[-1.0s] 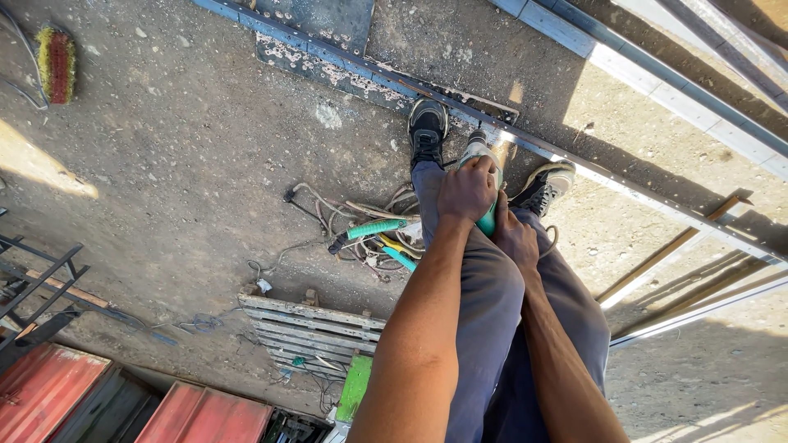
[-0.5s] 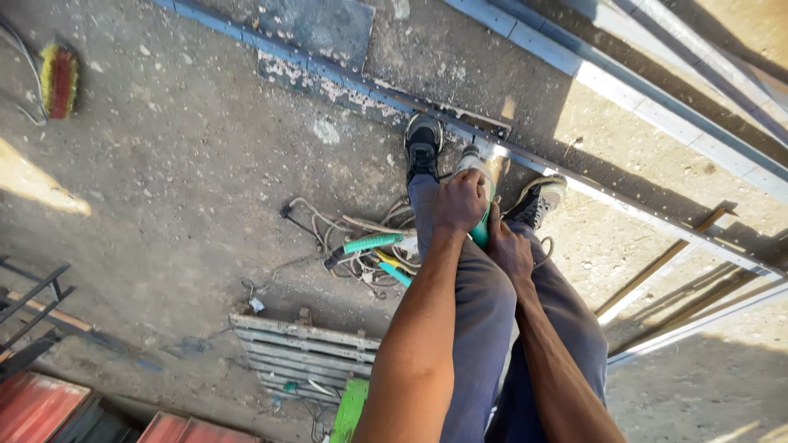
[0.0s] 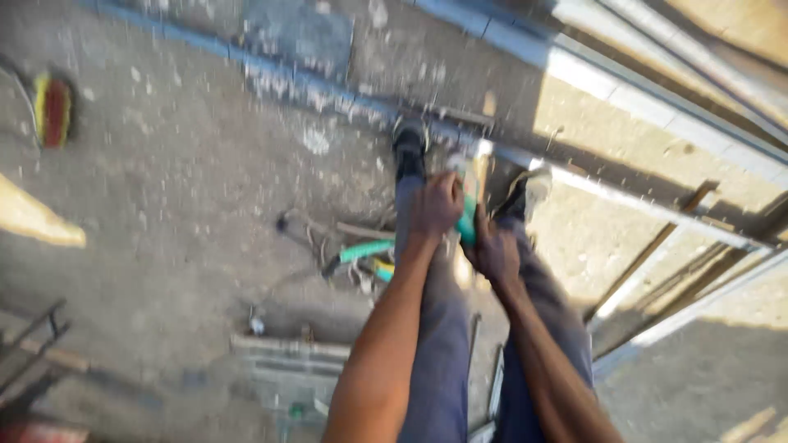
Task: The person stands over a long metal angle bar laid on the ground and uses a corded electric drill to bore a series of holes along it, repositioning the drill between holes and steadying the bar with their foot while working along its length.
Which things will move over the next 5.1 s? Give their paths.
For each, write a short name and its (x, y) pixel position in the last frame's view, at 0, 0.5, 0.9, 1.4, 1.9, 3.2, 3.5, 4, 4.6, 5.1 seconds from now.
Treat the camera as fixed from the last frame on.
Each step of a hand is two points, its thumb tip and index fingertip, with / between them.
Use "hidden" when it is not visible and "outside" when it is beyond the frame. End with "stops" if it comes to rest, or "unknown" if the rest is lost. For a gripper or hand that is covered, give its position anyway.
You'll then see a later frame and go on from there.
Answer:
green corded electric drill: (464, 207) (490, 238) (494, 231) (505, 219) (501, 216) (498, 213) (503, 214) (513, 209) (507, 207) (505, 205)
left hand: (460, 193)/(463, 196) (491, 205)/(478, 212) (502, 200)/(489, 201) (515, 187)/(506, 190) (508, 185)/(497, 188) (503, 207)/(479, 194) (513, 220)/(509, 210) (519, 221)/(520, 220) (508, 217)/(516, 219) (506, 216)/(513, 219)
right hand: (465, 258)/(481, 215) (486, 279)/(511, 248) (486, 267)/(518, 241) (494, 253)/(526, 227) (495, 253)/(521, 228) (496, 263)/(517, 224) (499, 267)/(517, 226) (516, 266)/(532, 222) (501, 263)/(519, 220) (508, 254)/(516, 222)

